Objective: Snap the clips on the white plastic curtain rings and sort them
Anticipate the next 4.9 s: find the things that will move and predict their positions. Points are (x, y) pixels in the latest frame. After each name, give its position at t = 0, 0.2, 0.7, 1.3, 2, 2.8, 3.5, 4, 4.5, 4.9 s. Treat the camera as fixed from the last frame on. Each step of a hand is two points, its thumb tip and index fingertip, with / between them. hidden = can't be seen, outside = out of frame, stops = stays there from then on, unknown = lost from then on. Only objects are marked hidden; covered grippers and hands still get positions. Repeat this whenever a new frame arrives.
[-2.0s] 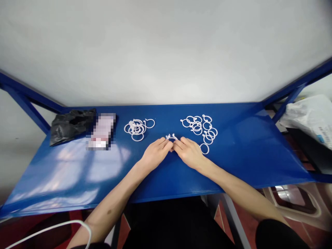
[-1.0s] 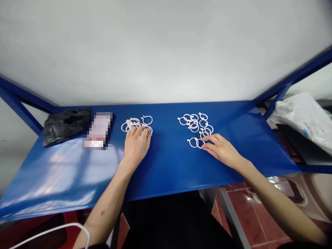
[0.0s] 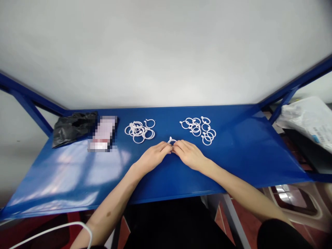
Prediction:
pair of white plastic curtain rings: (172, 144) (172, 144) (174, 145) (154, 132) stops
pair of white plastic curtain rings: hidden hidden hidden hidden (197, 133) (197, 125) (181, 140) (175, 145) stops
left hand: (168, 151)/(171, 153) (170, 151)/(170, 155) (171, 150)/(171, 155) (155, 137)/(157, 138) (156, 136)/(156, 134) (160, 139)/(162, 139) (171, 149)/(172, 148) (171, 150)/(173, 151) (171, 149)/(174, 144) (171, 148)/(174, 145)
right hand: (173, 150)/(173, 150) (173, 152)/(174, 151) (176, 150)/(176, 153) (196, 131)/(192, 127) (198, 138)/(196, 138) (195, 130)/(195, 129) (180, 145)/(180, 145) (180, 150)/(176, 146) (180, 146)/(178, 145) (178, 147)/(175, 147)

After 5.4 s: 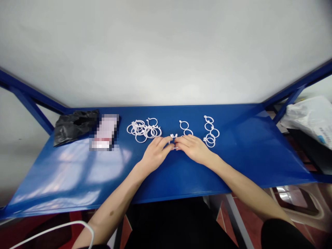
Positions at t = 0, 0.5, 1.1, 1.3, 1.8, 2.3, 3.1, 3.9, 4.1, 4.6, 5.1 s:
pair of white plastic curtain rings: (174, 141) (174, 146) (175, 142) (164, 132) hidden hidden hidden hidden hidden hidden hidden
white plastic curtain ring: (188, 133) (188, 133) (188, 133) (189, 133) (190, 132) (182, 140) (181, 144) (176, 144) (174, 142) hidden hidden
white plastic curtain ring: hidden (184, 139) (184, 139) (184, 139) (184, 139) (181, 142) (181, 146) (175, 145) (174, 143) hidden hidden
pair of white plastic curtain rings: (210, 141) (210, 141) (210, 141) (210, 141) (210, 141) (210, 141) (210, 141) (210, 141) (210, 141) (210, 141) (197, 141)
left hand: (172, 147)/(174, 146) (172, 150)/(171, 154) (172, 148)/(174, 149) (161, 138)/(165, 138) (148, 131)/(150, 125) (169, 144)/(174, 142) (175, 152)/(182, 150) (172, 148)/(174, 152) (172, 146)/(173, 149) (154, 134)/(157, 129) (170, 143)/(174, 142)
right hand: (177, 147)/(177, 148) (177, 150)/(179, 153) (179, 148)/(175, 147) (186, 141)/(181, 134) (190, 137)/(190, 137) (181, 146)/(182, 147) (182, 141)/(178, 144) (180, 146)/(179, 151) (178, 145)/(177, 149) (212, 146)/(211, 140) (196, 146)/(197, 145)

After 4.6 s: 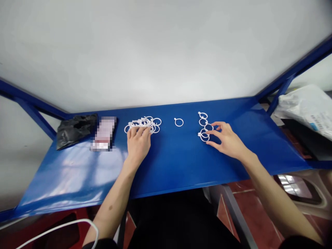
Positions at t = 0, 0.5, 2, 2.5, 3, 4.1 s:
pair of white plastic curtain rings: (204, 136) (192, 137) (178, 138) (174, 142) (173, 143) hidden
left hand: (150, 132)/(152, 128) (165, 140)/(169, 139) (171, 145)/(175, 143) (172, 148)/(175, 147) (174, 147)/(170, 150) (158, 135)/(159, 132)
right hand: (207, 141)/(205, 134) (191, 141)/(192, 140) (178, 144)/(179, 143) (175, 148)/(176, 146) (175, 146)/(177, 150) (208, 128)/(209, 128)

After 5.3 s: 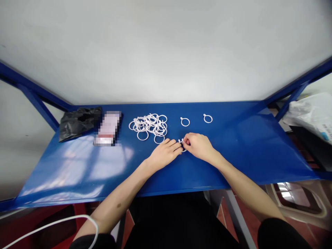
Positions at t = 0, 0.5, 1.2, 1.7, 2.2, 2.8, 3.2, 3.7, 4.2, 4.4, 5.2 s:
white plastic curtain ring: (183, 146) (178, 142) (177, 136) hidden hidden hidden hidden hidden hidden hidden hidden
white plastic curtain ring: (183, 144) (178, 141) (177, 134) hidden hidden hidden hidden hidden hidden hidden hidden
white plastic curtain ring: (208, 119) (208, 119) (208, 119) (208, 119) (186, 121) (175, 138) (175, 139) (178, 135) (179, 132) (179, 132) hidden
white plastic curtain ring: (185, 122) (185, 122) (185, 122) (185, 122) (184, 121) (175, 140) (174, 140) (177, 135) (178, 134) (178, 132) hidden
pile of white curtain rings: (149, 126) (149, 126) (149, 126) (149, 126) (149, 126) (149, 126) (149, 126) (149, 126) (154, 127) (160, 127) (161, 129)
white plastic curtain ring: hidden hidden hidden hidden hidden hidden hidden hidden (161, 139) (174, 146) (162, 143)
left hand: (181, 151)/(180, 150) (176, 148)/(178, 148) (174, 142)/(175, 143) (156, 130)/(158, 125) (166, 136)/(168, 134) (174, 145)/(175, 148) (176, 144)/(174, 148) (176, 143)/(176, 140) (157, 130)/(151, 118) (167, 139)/(161, 121) (164, 134)/(161, 121)
right hand: (184, 141)/(186, 144) (179, 152)/(178, 146) (181, 141)/(178, 141) (208, 122)/(207, 123) (186, 125)/(185, 126) (177, 145)/(177, 145) (180, 144)/(180, 147) (179, 141)/(178, 142) (180, 138)/(177, 134) (179, 136)/(176, 133) (167, 128)/(169, 118)

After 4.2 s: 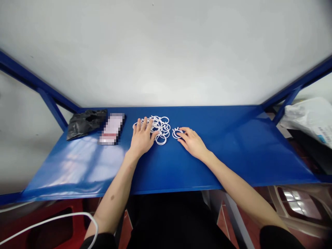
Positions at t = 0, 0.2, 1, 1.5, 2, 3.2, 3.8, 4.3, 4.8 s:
pile of white curtain rings: (155, 128) (160, 128) (161, 130) (163, 130) (164, 127) stops
white plastic curtain ring: (161, 140) (173, 147) (162, 143) (162, 144) (162, 144) (162, 144) (162, 143) (163, 142) (165, 144)
left hand: (158, 132)/(152, 120) (167, 140)/(161, 123) (164, 135)/(162, 123) (165, 136)/(160, 121) (149, 128)/(154, 123) (162, 132)/(163, 133) (166, 146)/(163, 141) (164, 146)/(168, 143) (170, 140)/(164, 138)
right hand: (179, 139)/(176, 135) (178, 138)/(176, 135) (167, 129)/(169, 120) (177, 132)/(178, 124) (179, 129)/(182, 129) (181, 131)/(180, 131) (179, 135)/(177, 135) (174, 141)/(172, 140) (172, 147)/(170, 141)

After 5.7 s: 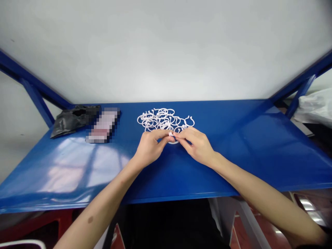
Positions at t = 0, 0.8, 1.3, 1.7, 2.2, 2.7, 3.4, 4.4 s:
white plastic curtain ring: (173, 138) (200, 118) (213, 121) (213, 121) (213, 121) (213, 121) (213, 121) hidden
white plastic curtain ring: (189, 122) (189, 122) (189, 122) (182, 123) (187, 124) (189, 121) (176, 134) (205, 120)
left hand: (172, 135)/(175, 137) (168, 132)/(170, 125) (169, 134)/(170, 131) (175, 141)/(175, 135) (168, 136)/(167, 135) (172, 134)/(171, 131) (171, 131)/(169, 130) (172, 137)/(174, 134)
right hand: (177, 139)/(172, 138) (203, 116)/(202, 114) (190, 123)/(190, 115) (178, 130)/(176, 120) (187, 127)/(185, 124) (187, 126)/(189, 126) (179, 136)/(175, 129) (208, 116)/(205, 115)

